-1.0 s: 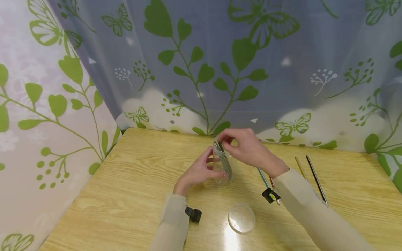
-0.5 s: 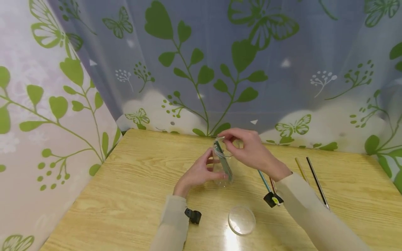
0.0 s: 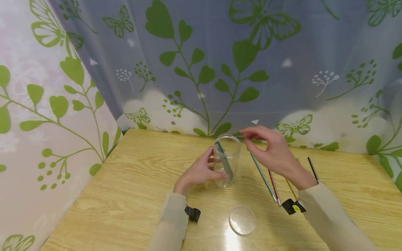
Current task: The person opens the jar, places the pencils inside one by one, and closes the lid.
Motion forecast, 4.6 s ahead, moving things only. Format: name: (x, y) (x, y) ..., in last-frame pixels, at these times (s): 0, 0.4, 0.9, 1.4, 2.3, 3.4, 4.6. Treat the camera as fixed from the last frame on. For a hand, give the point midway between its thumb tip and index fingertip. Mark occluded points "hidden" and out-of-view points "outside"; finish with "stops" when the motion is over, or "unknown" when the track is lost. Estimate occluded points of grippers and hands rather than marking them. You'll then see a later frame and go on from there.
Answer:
black pencil: (313, 171) (313, 171) (313, 171) (313, 171) (321, 185) (326, 188) (323, 169)
right hand: (241, 137) (259, 144) (281, 150) (297, 159) (309, 167) (314, 167) (325, 153)

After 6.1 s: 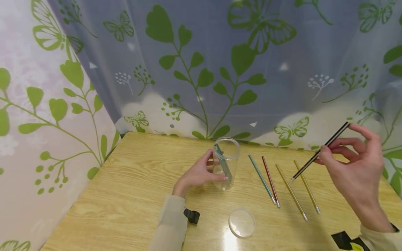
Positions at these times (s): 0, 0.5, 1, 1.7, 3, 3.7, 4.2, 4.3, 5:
black pencil: (320, 151) (313, 147) (306, 142) (289, 137) (245, 140) (234, 150) (230, 151) (229, 154) (227, 159)
right hand: (328, 137) (322, 134) (319, 130) (304, 127) (252, 129) (234, 134) (227, 134) (224, 137) (221, 143)

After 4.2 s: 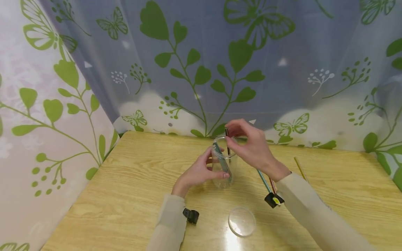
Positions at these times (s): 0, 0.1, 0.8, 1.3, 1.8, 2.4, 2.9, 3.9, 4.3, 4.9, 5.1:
black pencil: (229, 150) (228, 153) (225, 157) stops
right hand: (225, 133) (222, 136) (219, 142) (220, 141) (218, 144) (218, 142) (232, 139) (270, 154) (275, 164) (276, 170) (276, 170)

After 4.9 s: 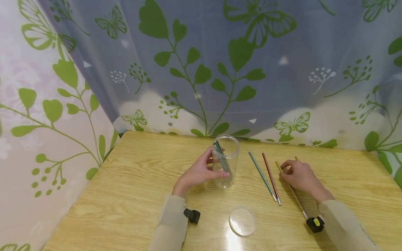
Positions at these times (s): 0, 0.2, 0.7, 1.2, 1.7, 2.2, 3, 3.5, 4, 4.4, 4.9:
yellow pencil: (292, 190) (292, 190) (296, 184) (300, 176) (300, 167) (299, 151) (288, 123) (276, 117) (262, 118) (246, 128) (234, 139)
right hand: (277, 170) (277, 169) (284, 160) (294, 151) (297, 143) (297, 129) (297, 110) (291, 104) (274, 105) (255, 114) (244, 125)

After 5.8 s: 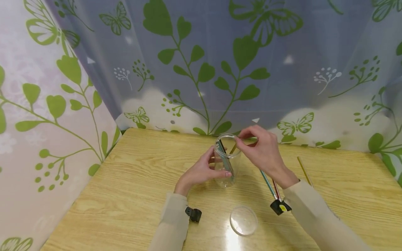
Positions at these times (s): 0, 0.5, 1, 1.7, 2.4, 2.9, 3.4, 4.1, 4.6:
yellow pencil: (305, 172) (305, 172) (305, 172) (305, 172) (305, 172) (305, 172) (310, 184) (308, 184) (308, 177)
right hand: (236, 139) (237, 144) (238, 146) (259, 145) (282, 152) (293, 155) (296, 161) (294, 162) (300, 152)

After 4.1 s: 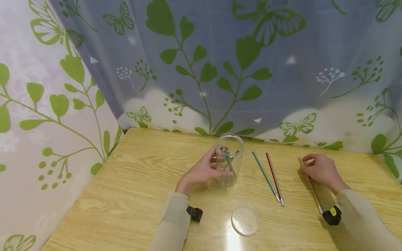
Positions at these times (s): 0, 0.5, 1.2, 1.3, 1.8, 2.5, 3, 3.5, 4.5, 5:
yellow pencil: (310, 185) (310, 177) (311, 166) (309, 163) (306, 149) (303, 128) (297, 118) (285, 113) (247, 130) (238, 139)
right hand: (296, 163) (302, 152) (310, 142) (311, 140) (315, 127) (317, 109) (316, 99) (301, 96) (257, 116) (245, 124)

